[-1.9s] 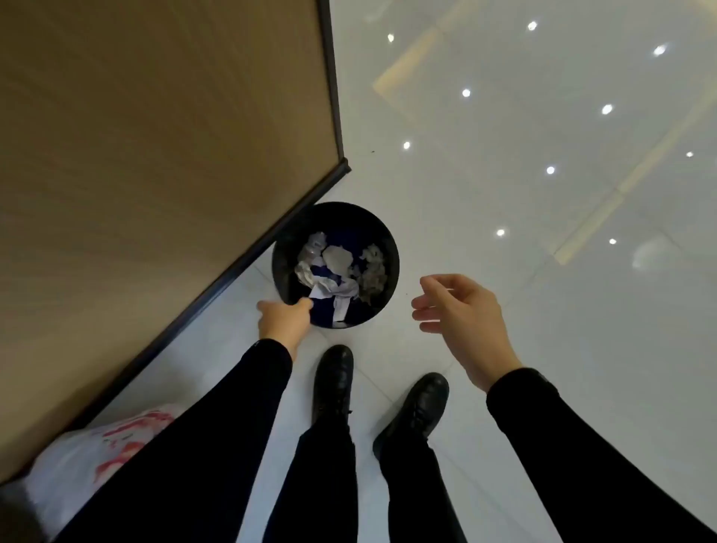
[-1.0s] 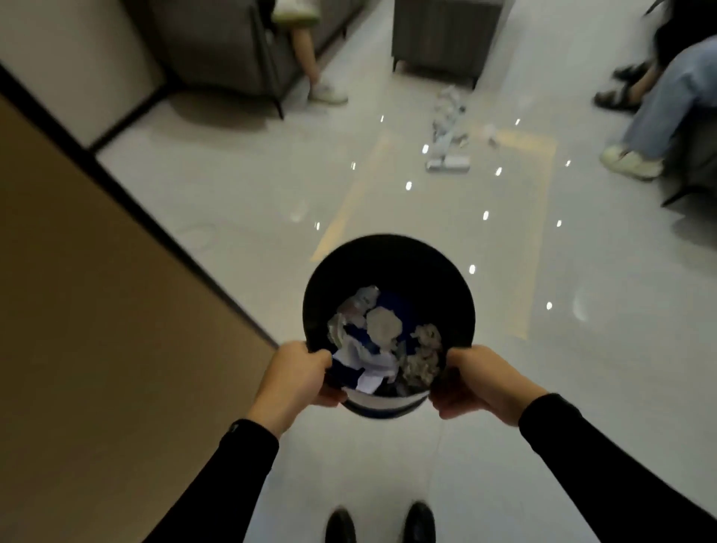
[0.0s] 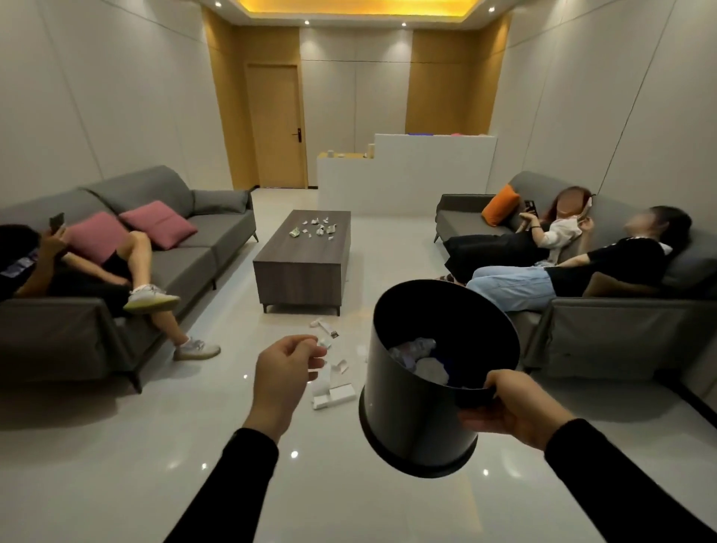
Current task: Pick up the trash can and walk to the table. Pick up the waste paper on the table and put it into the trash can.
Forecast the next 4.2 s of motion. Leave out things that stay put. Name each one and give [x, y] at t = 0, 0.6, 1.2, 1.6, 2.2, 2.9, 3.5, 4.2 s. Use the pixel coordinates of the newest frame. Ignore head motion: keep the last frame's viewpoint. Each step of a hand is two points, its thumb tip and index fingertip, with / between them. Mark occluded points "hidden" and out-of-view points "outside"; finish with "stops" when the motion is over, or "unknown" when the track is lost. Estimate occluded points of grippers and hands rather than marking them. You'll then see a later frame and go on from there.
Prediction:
black round trash can: [437, 373] [429, 284] [412, 226] [400, 202] [386, 198] [372, 219] [367, 253] [361, 244]
left hand: [309, 339]/[321, 339] [355, 252]/[360, 253] [361, 214]/[365, 214] [360, 193]/[364, 193] [359, 188]/[361, 188] [353, 213]/[356, 212] [355, 245]/[357, 244] [353, 227]/[353, 226]
right hand: [482, 393]/[466, 386] [453, 289]/[453, 290] [426, 227]/[426, 232] [411, 204]/[410, 205] [396, 202]/[392, 203] [379, 221]/[378, 222] [375, 253]/[374, 255] [363, 234]/[362, 233]

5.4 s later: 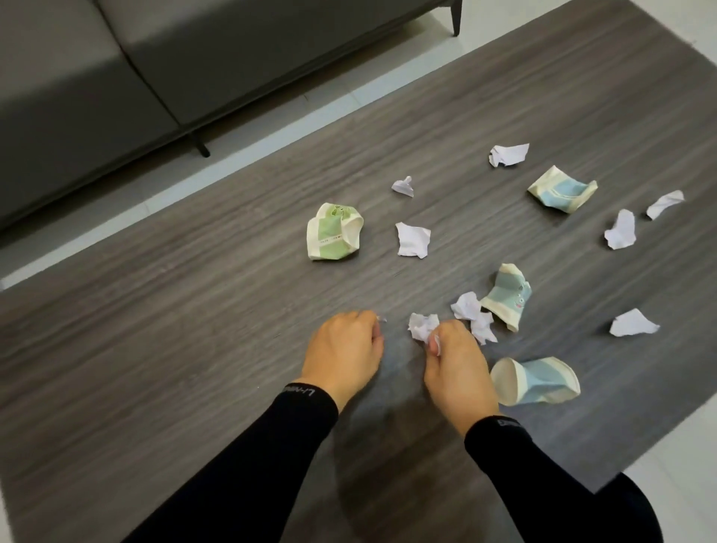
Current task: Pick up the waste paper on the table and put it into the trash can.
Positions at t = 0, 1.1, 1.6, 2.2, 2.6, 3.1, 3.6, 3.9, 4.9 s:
crushed green paper cup: [335, 232] [362, 278] [612, 515] [546, 484] stops
crushed blue paper cup: [536, 381] [526, 415] outside outside stops
crushed blue paper cup: [507, 296] [507, 296] [507, 296] [507, 296] [507, 296] [495, 296] [612, 332] [581, 338] [546, 346]
white paper scrap: [435, 345] [579, 416] outside hidden hidden hidden hidden hidden hidden
white paper scrap: [380, 320] [381, 325] outside hidden hidden hidden hidden hidden hidden
crumpled white paper: [422, 327] [574, 420] outside hidden hidden hidden hidden hidden hidden
crumpled white paper: [474, 316] [474, 316] [474, 316] [474, 316] [474, 316] [445, 302] [419, 237] [421, 204] hidden
white paper scrap: [634, 324] [634, 324] [634, 324] [634, 324] [634, 324] [634, 324] [628, 317] [591, 319] [594, 340]
left hand: [378, 331]/[373, 332] [374, 291]/[392, 288] outside [665, 540]/outside [498, 339]/[483, 321] [434, 296]/[441, 296] [419, 231]/[402, 240] [416, 196]/[407, 198] [585, 335]/[598, 368]
right hand: [432, 346]/[426, 355] [542, 412]/[553, 394] outside outside [595, 373]/[611, 361] [501, 296]/[502, 268] [617, 302]/[627, 301] [599, 312]/[597, 310] [636, 350]/[637, 326]

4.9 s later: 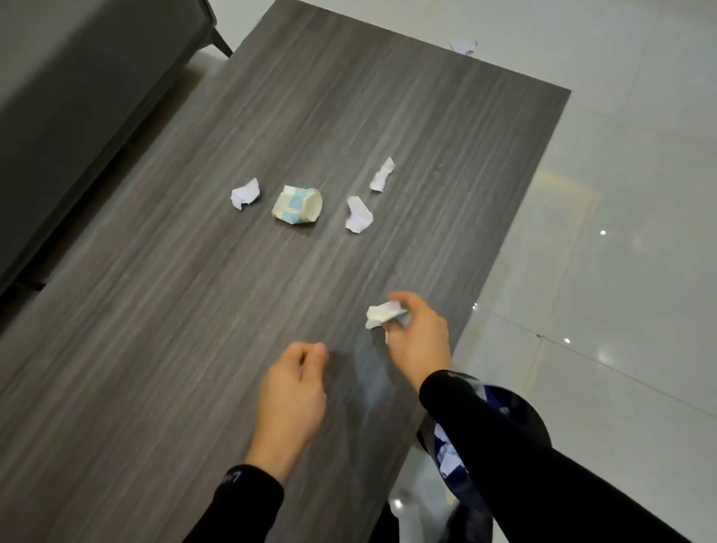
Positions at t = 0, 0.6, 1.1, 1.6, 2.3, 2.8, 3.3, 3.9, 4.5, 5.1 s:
crushed blue paper cup: [389, 318] [487, 428] [487, 428] [487, 428] [487, 428] [487, 428] [487, 428] [487, 428] [487, 428] hidden
crushed blue paper cup: [297, 205] [297, 205] [297, 205] [297, 205] [297, 205] [402, 257] [508, 434] [511, 442] stops
white paper scrap: [245, 194] [245, 194] [245, 194] [245, 194] [316, 209] [421, 278] [546, 469] hidden hidden hidden
white paper scrap: [358, 215] [358, 215] [358, 215] [358, 215] [368, 175] [449, 264] [569, 486] hidden hidden hidden
narrow white paper scrap: [382, 175] [382, 175] [382, 175] [382, 175] [371, 172] [451, 264] [569, 485] hidden hidden hidden
left hand: [316, 341]/[326, 367] [521, 452]/[493, 440] [418, 316]/[430, 308] [249, 227]/[252, 210] [315, 205]/[327, 210] [400, 279]/[429, 264] [535, 473]/[551, 433] [416, 449]/[410, 426] [412, 429]/[410, 421] [503, 436]/[502, 426]
right hand: [387, 317]/[387, 294] [579, 500]/[578, 511] [466, 306]/[461, 292] [343, 234]/[344, 202] [359, 176]/[365, 186] [444, 269]/[438, 262] [565, 472]/[552, 455] [519, 481]/[528, 469] [548, 481]/[539, 474] [570, 492]/[565, 479]

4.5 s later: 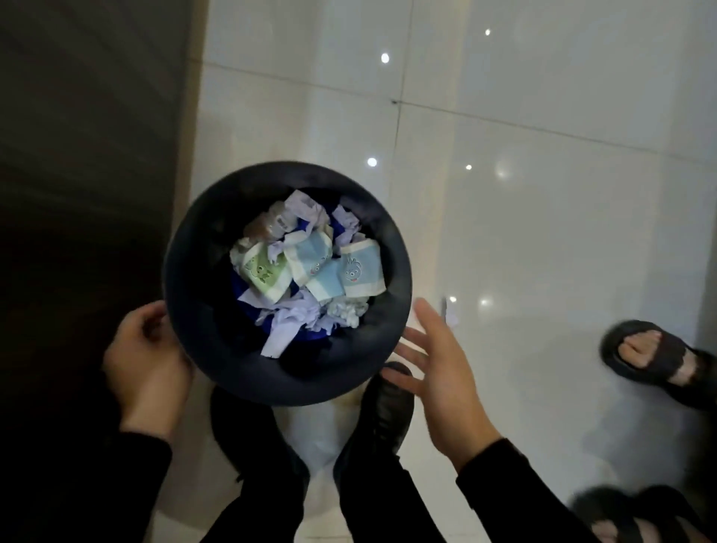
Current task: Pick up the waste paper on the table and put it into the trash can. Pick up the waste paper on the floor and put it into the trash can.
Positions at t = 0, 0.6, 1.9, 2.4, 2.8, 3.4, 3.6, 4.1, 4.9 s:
black round trash can: [288, 282] [288, 282] [336, 239] hidden hidden hidden hidden hidden hidden
crushed green paper cup: [267, 271] hidden [273, 250] hidden hidden hidden hidden hidden hidden
crushed blue paper cup: [361, 269] [361, 269] [410, 265] hidden hidden hidden hidden hidden hidden
white paper piece: [450, 310] hidden [348, 219] hidden hidden hidden hidden hidden hidden
left hand: [172, 314]/[174, 302] [311, 259]/[316, 243] outside unknown
right hand: [404, 302]/[399, 297] [459, 302]/[452, 287] [427, 347]/[397, 357] unknown

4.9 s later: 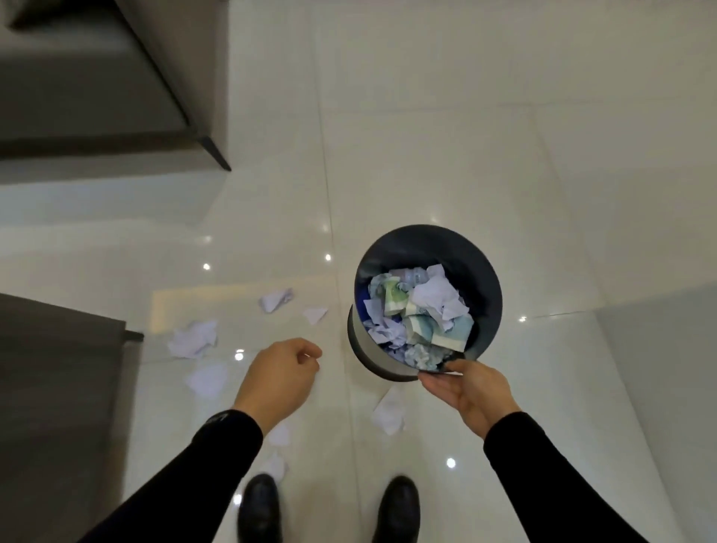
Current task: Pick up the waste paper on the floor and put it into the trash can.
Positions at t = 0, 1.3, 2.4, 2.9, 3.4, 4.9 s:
black round trash can: [426, 302] [383, 292] stops
crushed green paper cup: [394, 296] [359, 306] stops
crushed blue paper cup: [453, 331] [411, 313] stops
white paper piece: [437, 297] [392, 292] [392, 292] [392, 292] [392, 292] hidden
white paper piece: [389, 412] [389, 412] hidden [333, 402] [281, 360] hidden
narrow white paper scrap: [461, 310] [461, 310] hidden [327, 405] [277, 371] hidden
crumpled white paper: [295, 382] [295, 382] [295, 382] [303, 382] [271, 322] hidden
white paper piece: [263, 368] [263, 368] [263, 368] [279, 375] [274, 325] hidden
left hand: [308, 360]/[323, 356] [311, 353]/[321, 350] [264, 361]/[264, 354] [286, 393]/[291, 383] [267, 343]/[271, 320] [198, 347]/[191, 337]
right hand: [441, 371]/[435, 364] [389, 422]/[400, 388] unknown

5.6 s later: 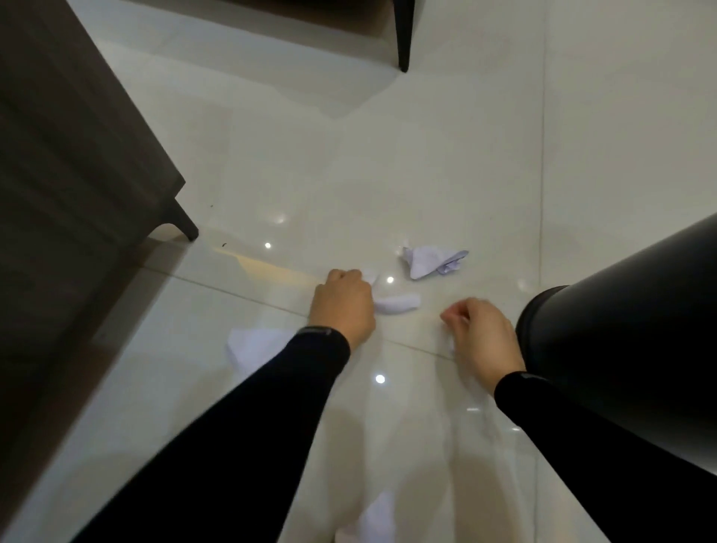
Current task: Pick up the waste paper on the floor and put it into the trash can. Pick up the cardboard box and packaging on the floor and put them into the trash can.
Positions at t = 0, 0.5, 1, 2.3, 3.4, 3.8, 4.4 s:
black round trash can: [633, 330] [633, 330] [633, 330] [633, 330] outside hidden hidden
torn white paper pieces: [390, 300] [347, 338] [298, 382] hidden hidden hidden hidden
flat white paper piece: [255, 349] [274, 351] [286, 397] outside hidden hidden hidden
folded crumpled white paper: [434, 261] [418, 288] [360, 480] outside hidden hidden hidden
white paper piece: [371, 521] [371, 521] [371, 521] outside hidden hidden hidden
left hand: [363, 297]/[361, 295] [255, 335]/[254, 337] [264, 396]/[269, 360] outside unknown
right hand: [449, 312]/[450, 323] [412, 295]/[414, 283] outside/[341, 472] outside unknown

